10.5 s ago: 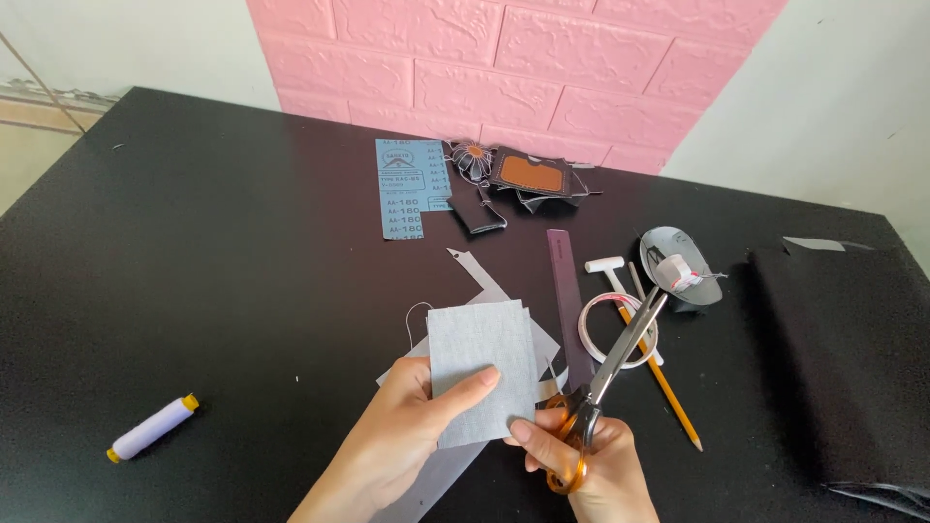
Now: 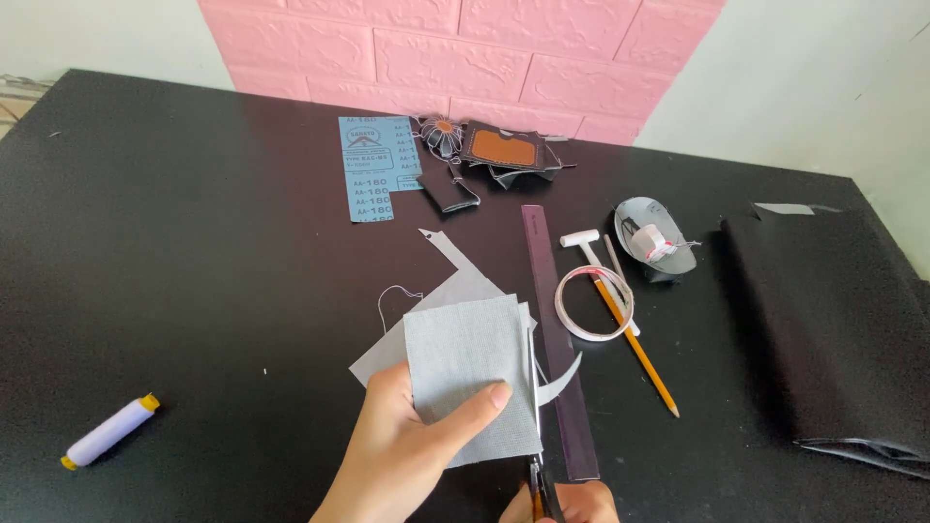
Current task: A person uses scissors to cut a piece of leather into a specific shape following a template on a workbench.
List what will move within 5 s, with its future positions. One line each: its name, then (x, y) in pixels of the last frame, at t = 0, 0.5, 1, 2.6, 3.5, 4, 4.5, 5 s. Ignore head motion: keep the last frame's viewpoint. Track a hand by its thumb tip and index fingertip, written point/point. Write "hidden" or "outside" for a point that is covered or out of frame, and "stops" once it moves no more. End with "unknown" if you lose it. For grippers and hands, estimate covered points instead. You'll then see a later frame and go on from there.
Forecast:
orange-handled scissors: (538, 453) (537, 455) (544, 458) hidden (531, 438) (541, 432) stops
black leather rectangle with grey backing: (471, 379) (471, 376) (484, 393) (488, 400) (473, 387) (489, 395) stops
left hand: (500, 389)/(509, 369) (500, 387)/(507, 363) (514, 400)/(519, 394) (522, 413)/(517, 414) (506, 403)/(505, 394) (517, 405)/(501, 422) (480, 366)/(434, 421) (482, 372)/(438, 427)
right hand: (575, 465)/(559, 507) (554, 463)/(555, 515) (525, 483)/(533, 504) unknown

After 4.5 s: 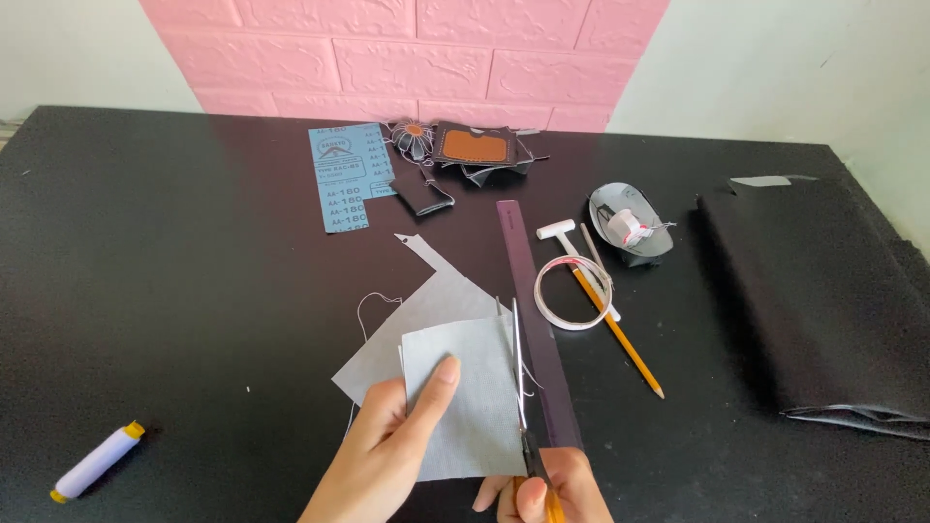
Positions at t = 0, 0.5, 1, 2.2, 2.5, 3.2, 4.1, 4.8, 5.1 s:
orange-handled scissors: (525, 429) (526, 431) (524, 432) (525, 427) (534, 419) (616, 373) (631, 379) (618, 382) (613, 381)
black leather rectangle with grey backing: (464, 397) (467, 399) (464, 403) (468, 411) (478, 419) (449, 362) (473, 389) (463, 390) (452, 377)
left hand: (455, 366)/(412, 425) (458, 373)/(417, 431) (457, 377)/(412, 431) (466, 383)/(420, 436) (474, 387)/(437, 441) (430, 350)/(467, 376) (401, 330)/(455, 320) (452, 365)/(474, 369) (438, 353)/(453, 325)
right hand: (521, 473)/(506, 493) (525, 474)/(499, 503) (508, 476)/(489, 520) (513, 469)/(508, 521) (527, 461)/(516, 518) (509, 381)/(530, 387) (516, 407)/(531, 393) (507, 411)/(513, 396) (500, 411)/(505, 397)

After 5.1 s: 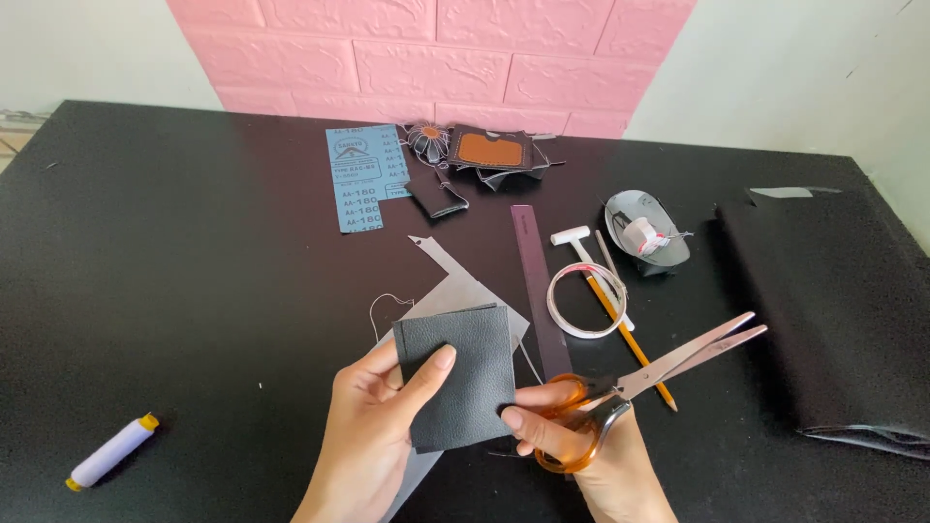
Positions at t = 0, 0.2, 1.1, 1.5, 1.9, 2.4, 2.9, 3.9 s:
orange-handled scissors: (622, 388) (618, 387) (637, 388) (532, 394) (512, 447) (512, 433) stops
black leather rectangle with grey backing: (459, 378) (456, 379) (464, 363) (412, 332) (417, 336) (433, 343) (429, 344) (423, 344)
second black leather rectangle with grey backing: (450, 373) (436, 375) (455, 431) stops
left hand: (447, 354)/(462, 325) (447, 356)/(452, 335) (477, 389)/(481, 360) (427, 354)/(432, 308) (463, 385)/(445, 330) (474, 398)/(463, 342) (472, 400)/(461, 347) (466, 395)/(457, 337)
right hand: (507, 414)/(512, 400) (506, 413)/(510, 404) (524, 401)/(521, 397) (523, 459)/(510, 461) (503, 442)/(508, 469) (485, 438)/(493, 485) (476, 499)/(483, 494) (504, 515)/(528, 516)

